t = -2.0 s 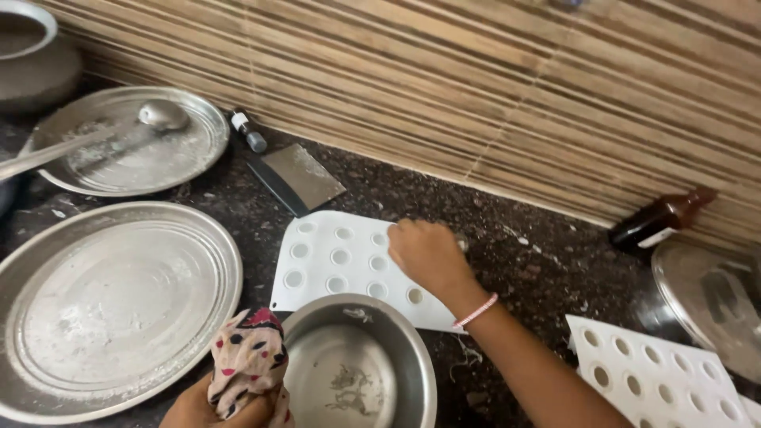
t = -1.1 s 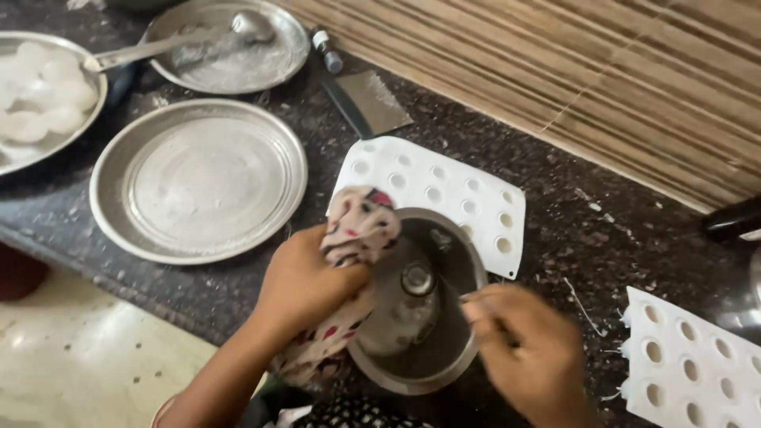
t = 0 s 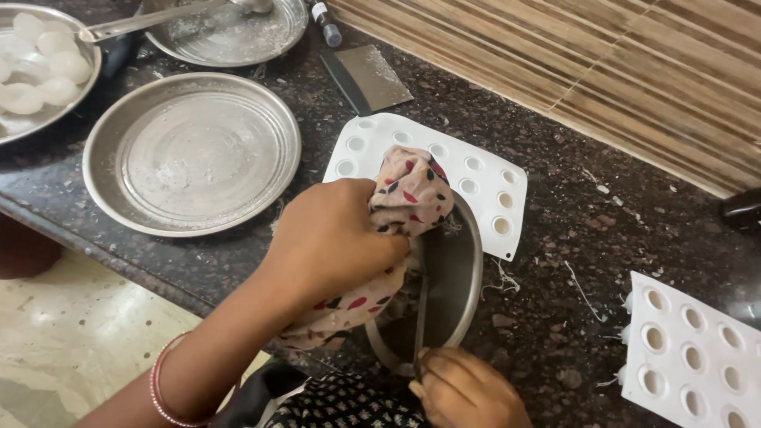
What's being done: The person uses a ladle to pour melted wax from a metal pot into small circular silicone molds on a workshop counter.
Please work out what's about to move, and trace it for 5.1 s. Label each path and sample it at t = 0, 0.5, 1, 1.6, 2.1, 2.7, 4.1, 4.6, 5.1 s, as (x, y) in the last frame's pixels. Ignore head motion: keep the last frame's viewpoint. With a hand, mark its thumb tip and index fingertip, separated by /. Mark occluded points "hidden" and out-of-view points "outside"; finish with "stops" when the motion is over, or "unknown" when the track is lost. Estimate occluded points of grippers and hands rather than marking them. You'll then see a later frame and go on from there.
steel pot with wax: (426, 285) (428, 280) (414, 258) (370, 260) (371, 269) (375, 271) (376, 261) (388, 261) (396, 279)
small steel ladle: (421, 323) (456, 281) (547, 167) (568, 129) (562, 136) (543, 145) (572, 198) (390, 301) (439, 273)
pink patterned cloth: (386, 232) (383, 230) (349, 219) (275, 225) (280, 230) (285, 234) (293, 231) (322, 223) (346, 230)
left hand: (393, 246)/(364, 228) (391, 244)/(368, 228) (359, 224)/(346, 214) (297, 242)/(295, 228) (290, 254)/(295, 237) (299, 248)/(302, 237) (309, 227)/(301, 215) (330, 242)/(326, 217) (349, 255)/(345, 227)
right hand: (413, 383)/(429, 377) (482, 288)/(489, 289) (617, 126)/(603, 138) (601, 86)/(594, 103) (576, 95)/(583, 112) (539, 106)/(553, 123) (688, 198)/(675, 204) (413, 314)/(414, 313) (459, 293)/(465, 284)

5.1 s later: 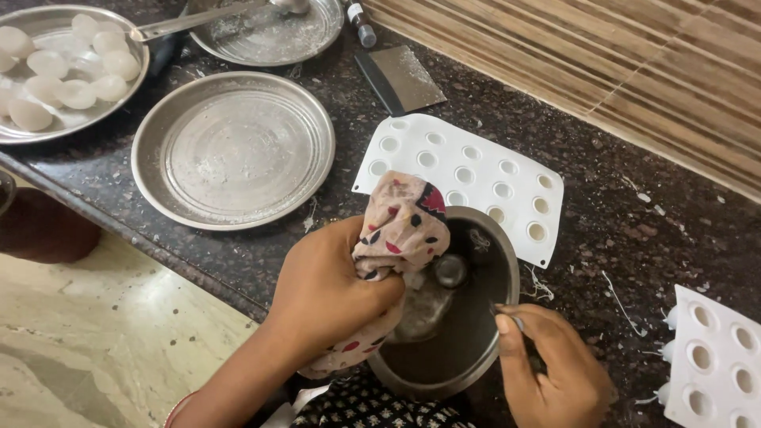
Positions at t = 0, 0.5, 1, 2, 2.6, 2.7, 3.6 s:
steel pot with wax: (440, 304) (452, 311) (462, 316) (465, 308) (460, 305) (461, 302) (470, 303)
small steel ladle: (479, 297) (457, 346) (468, 340) (459, 341) (494, 301) (492, 302) (450, 338)
pink patterned cloth: (390, 252) (414, 258) (432, 257) (452, 240) (440, 234) (442, 231) (489, 231)
left hand: (394, 279)/(388, 249) (415, 289)/(411, 249) (432, 287)/(422, 251) (448, 269)/(424, 244) (434, 262)/(409, 238) (436, 260)/(414, 234) (474, 246)/(462, 223)
right hand: (501, 319)/(506, 310) (477, 366)/(481, 363) (486, 378)/(490, 371) (448, 383)/(462, 382) (524, 328)/(525, 323) (520, 331)/(521, 324) (433, 392)/(445, 395)

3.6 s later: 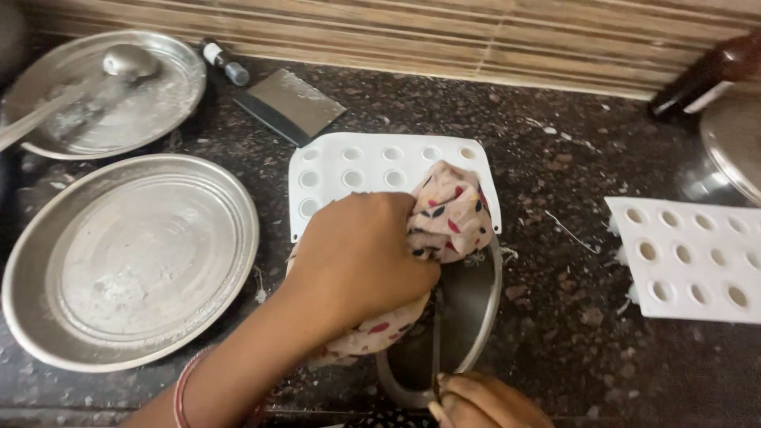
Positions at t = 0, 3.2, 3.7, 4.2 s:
steel pot with wax: (440, 311) (405, 294) (402, 302) (435, 314)
small steel ladle: (436, 339) (408, 141) (554, 182) (449, 346)
pink patterned cloth: (428, 244) (277, 294) (305, 293) (339, 327)
left hand: (421, 266)/(400, 245) (262, 317)/(266, 301) (323, 281)/(306, 269) (374, 301)/(363, 293)
right hand: (443, 399)/(455, 394) (394, 134)/(408, 139) (665, 158)/(640, 167) (494, 394)/(488, 379)

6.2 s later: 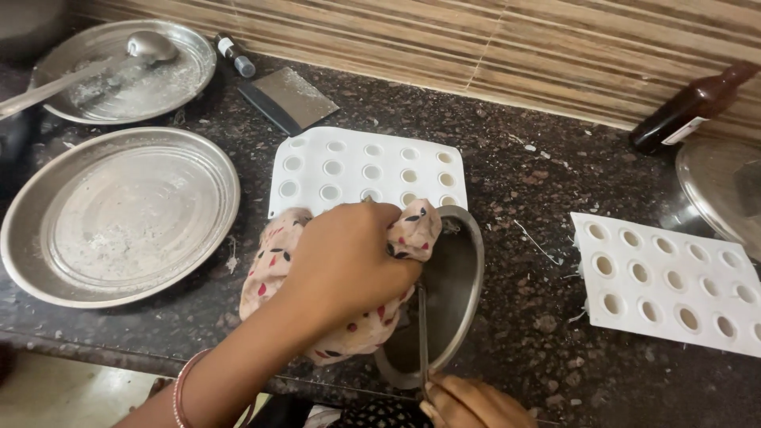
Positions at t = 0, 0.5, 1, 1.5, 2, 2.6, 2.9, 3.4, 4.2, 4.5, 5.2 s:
steel pot with wax: (428, 300) (419, 299) (386, 285) (343, 270) (328, 269) (323, 271) (319, 272) (320, 279) (357, 282) (378, 287) (386, 294)
small steel ladle: (422, 333) (419, 340) (437, 262) (441, 132) (406, 132) (363, 124) (362, 129) (359, 138) (385, 329) (385, 330) (406, 326)
pink patterned cloth: (345, 285) (341, 279) (306, 296) (270, 259) (240, 264) (240, 264) (239, 263) (239, 272) (266, 285) (287, 292) (296, 296)
left hand: (406, 265)/(389, 245) (401, 261)/(384, 241) (331, 257)/(319, 251) (290, 253)/(283, 250) (251, 271)/(250, 259) (254, 271)/(257, 264) (249, 268)/(258, 257) (251, 266)/(251, 257) (306, 276)/(310, 252) (337, 286)/(335, 258) (352, 293)/(346, 266)
right hand: (425, 404)/(434, 386) (426, 364)/(433, 357) (469, 240)/(468, 243) (466, 91)/(463, 103) (402, 100)/(414, 114) (350, 115)/(362, 122) (331, 135)/(342, 139) (344, 134)/(355, 135) (425, 359)/(423, 348) (392, 375)/(400, 367) (417, 348)/(421, 331)

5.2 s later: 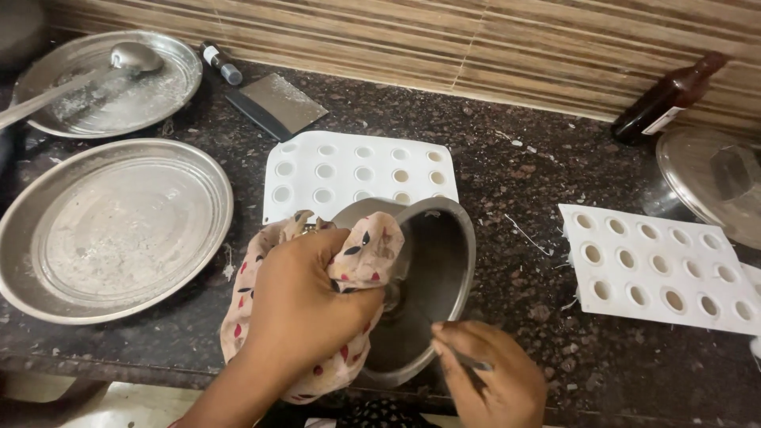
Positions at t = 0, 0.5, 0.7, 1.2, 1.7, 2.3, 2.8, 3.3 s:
steel pot with wax: (407, 290) (416, 292) (416, 290) (413, 292) (390, 287) (356, 283) (351, 280) (320, 271)
small steel ladle: (426, 321) (436, 302) (436, 307) (412, 344) (393, 334) hidden hidden (330, 251)
pink patterned cloth: (321, 297) (330, 297) (331, 296) (317, 302) (293, 308) (257, 318) (220, 330) (215, 335)
left hand: (375, 291)/(367, 265) (387, 296)/(376, 269) (388, 294)/(375, 272) (392, 289)/(375, 266) (369, 287)/(340, 274) (326, 275)/(311, 255) (309, 274)/(297, 264) (231, 284)/(226, 271)
right hand: (439, 342)/(441, 325) (448, 326)/(447, 314) (444, 337)/(446, 325) (416, 360)/(415, 354) (403, 350)/(399, 337) (355, 363)/(345, 349) (332, 349)/(336, 338) (342, 229)/(345, 225)

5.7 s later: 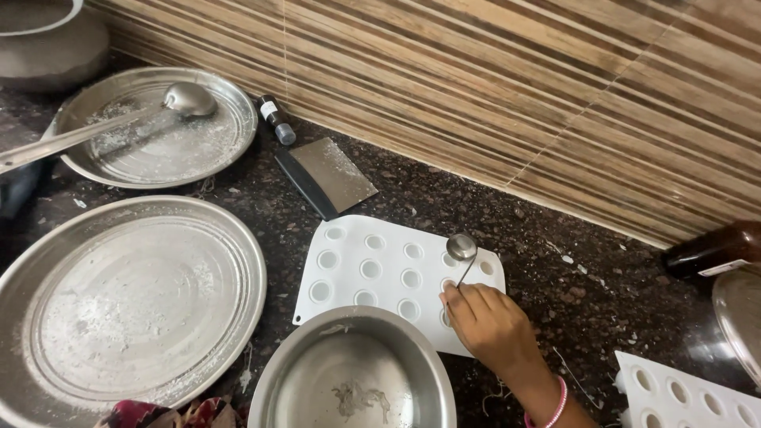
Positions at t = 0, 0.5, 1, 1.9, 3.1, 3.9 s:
steel pot with wax: (353, 386) (353, 386) (370, 406) outside (524, 229) (524, 201)
small steel ladle: (466, 269) (464, 274) (506, 266) outside (513, 240) (508, 220)
pink patterned cloth: hidden hidden hidden outside (421, 236) (433, 192)
right hand: (446, 298)/(453, 284) (459, 325)/(449, 305) (506, 287)/(511, 284) outside (525, 264)/(527, 250) (507, 241)/(508, 227)

